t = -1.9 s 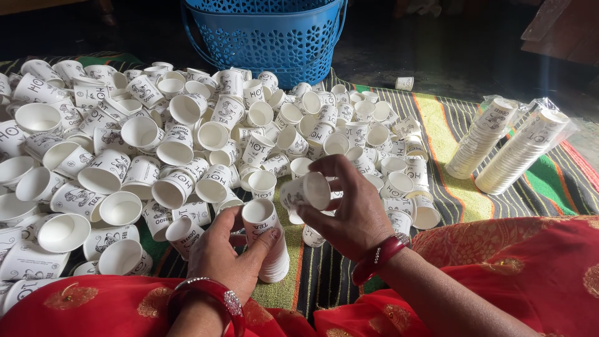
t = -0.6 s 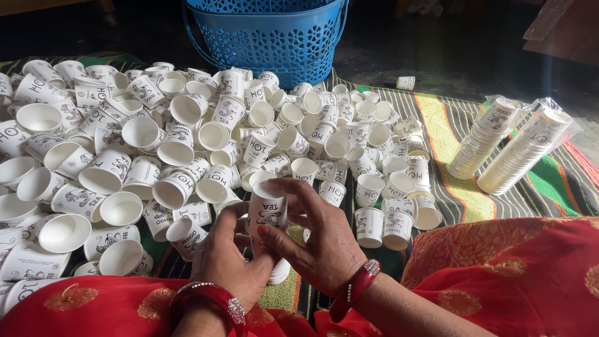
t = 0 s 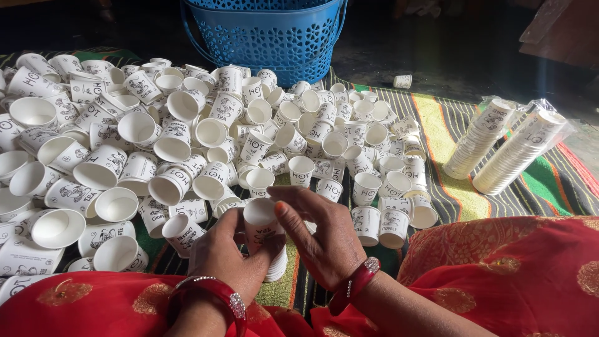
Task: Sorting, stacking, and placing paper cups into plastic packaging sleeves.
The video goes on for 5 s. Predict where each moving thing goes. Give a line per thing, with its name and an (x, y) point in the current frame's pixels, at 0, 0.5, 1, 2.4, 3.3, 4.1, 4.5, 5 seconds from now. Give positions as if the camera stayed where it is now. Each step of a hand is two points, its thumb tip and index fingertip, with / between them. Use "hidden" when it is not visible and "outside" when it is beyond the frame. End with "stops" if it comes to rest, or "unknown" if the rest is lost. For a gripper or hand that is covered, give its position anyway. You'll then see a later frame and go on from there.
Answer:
white printed paper cup: hidden (315, 226) (310, 195) (258, 205) (264, 204) (263, 204) (261, 207) (258, 209)
white printed paper cup: hidden hidden hidden hidden hidden (230, 200) (214, 206) (219, 181)
left hand: (283, 236)/(256, 223) (279, 227)/(252, 227) (279, 227)/(253, 224) (236, 233)/(226, 201) (244, 213)/(227, 208) (221, 235)/(234, 215) (228, 215)/(208, 179) (245, 191)/(205, 151)
right hand: (278, 208)/(274, 191) (309, 245)/(319, 206) (300, 206)/(333, 195) (254, 234)/(253, 189) (258, 230)/(258, 187) (259, 229)/(258, 189) (256, 230)/(256, 190) (252, 235)/(256, 188)

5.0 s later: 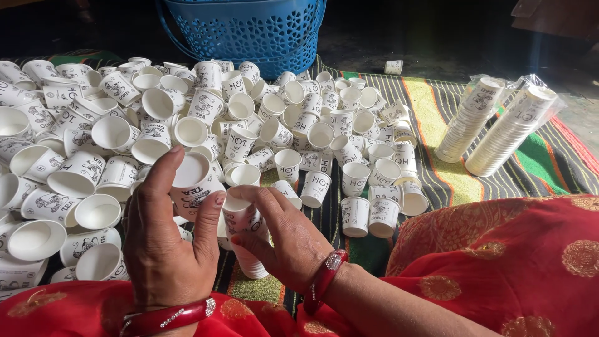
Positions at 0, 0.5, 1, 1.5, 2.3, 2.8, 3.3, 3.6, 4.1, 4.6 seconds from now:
white printed paper cup: (195, 185) (214, 188) (212, 192) (230, 203) (251, 196) (251, 195) (250, 195) (248, 199) (241, 212) (250, 224)
white printed paper cup: hidden hidden hidden hidden hidden hidden (222, 242) (205, 219) (201, 187) (237, 199)
left hand: (223, 195)/(177, 155) (234, 202)/(194, 167) (225, 199)/(187, 184) (252, 211)/(215, 191) (214, 230)/(222, 193) (231, 247)/(228, 226) (236, 250)/(203, 230) (218, 229)/(197, 204) (219, 190)/(170, 180) (238, 201)/(217, 178)
right hand: (235, 238)/(237, 190) (232, 247)/(251, 181) (232, 247)/(255, 178) (236, 241)/(255, 181) (235, 231)/(261, 190) (238, 230)/(263, 190) (236, 231)/(262, 192) (235, 235)/(260, 194) (235, 249)/(256, 197) (236, 244)/(254, 205)

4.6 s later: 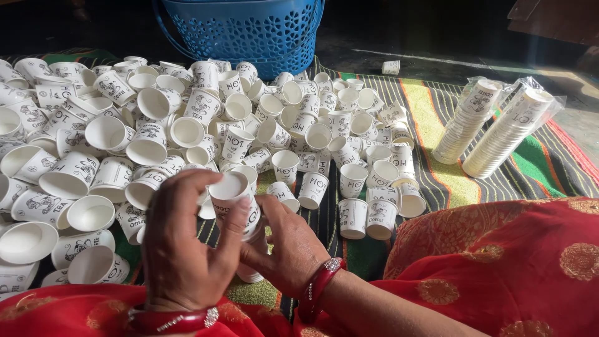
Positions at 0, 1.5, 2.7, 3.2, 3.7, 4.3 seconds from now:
white printed paper cup: (233, 199) (234, 202) (238, 203) (234, 204) (236, 204) (227, 211)
white printed paper cup: hidden (183, 203) (192, 195) (177, 173) (184, 166) (189, 161)
left hand: (235, 202)/(213, 178) (198, 226)/(204, 221) (179, 212)/(171, 204) (169, 203)/(145, 200) (182, 198)/(159, 201) (192, 190)/(165, 193)

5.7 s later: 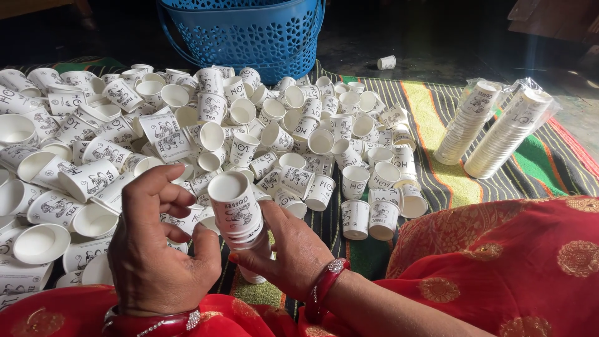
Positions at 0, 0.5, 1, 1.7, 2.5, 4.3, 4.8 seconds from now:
white printed paper cup: (234, 203) (238, 208) (245, 211) (243, 206) (243, 204) hidden hidden
white printed paper cup: (355, 219) (355, 219) (355, 219) (327, 200) (291, 175) (231, 202) (233, 204)
left hand: (203, 223)/(174, 171) (223, 240)/(224, 188) (230, 240)/(238, 200) (231, 242)/(239, 189) (233, 243)/(242, 186) unknown
right hand: (233, 258)/(254, 214) (236, 259)/(252, 214) (267, 263)/(272, 208) (332, 253)/(332, 212) (279, 185)/(304, 153) (236, 218)/(235, 178) (235, 216)/(241, 175)

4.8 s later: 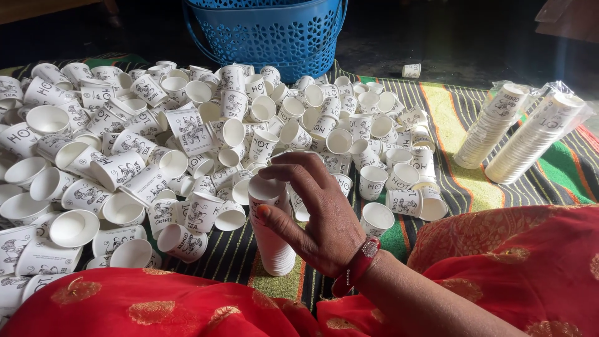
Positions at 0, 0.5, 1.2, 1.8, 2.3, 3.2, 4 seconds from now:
stack of paper cups: (273, 228) (287, 234) stops
white printed paper cup: (268, 198) (275, 209) stops
clear plastic sleeve: hidden (62, 48) (291, 74) (261, 69) (236, 60) (247, 79) (189, 111)
right hand: (260, 210)/(266, 172) (256, 220)/(266, 167) (314, 101)/(290, 95) (311, 105)/(282, 95) (295, 109)/(285, 140) (303, 125)/(295, 138) (283, 177)/(282, 174)

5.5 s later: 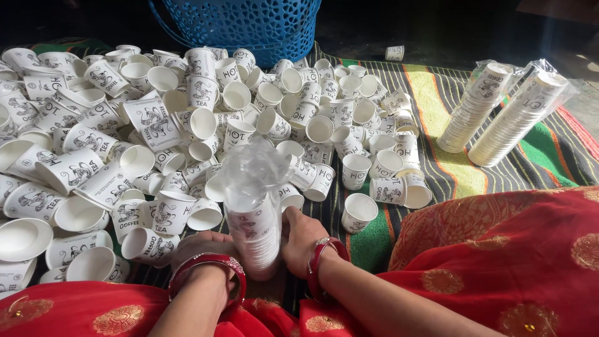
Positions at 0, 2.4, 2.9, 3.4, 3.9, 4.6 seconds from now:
stack of paper cups: (256, 232) (253, 227) (252, 229) (254, 233) (220, 216) (194, 199)
white printed paper cup: (250, 211) (250, 208) (251, 211) (250, 210) (203, 192) (118, 224)
clear plastic sleeve: (255, 206) (253, 213) (253, 215) (250, 218) (211, 202) (180, 203)
left hand: (217, 251)/(216, 245) (252, 245)/(213, 216) (188, 230)/(175, 199) (194, 221)/(180, 195) (270, 223)/(241, 228) (196, 193)/(205, 200)

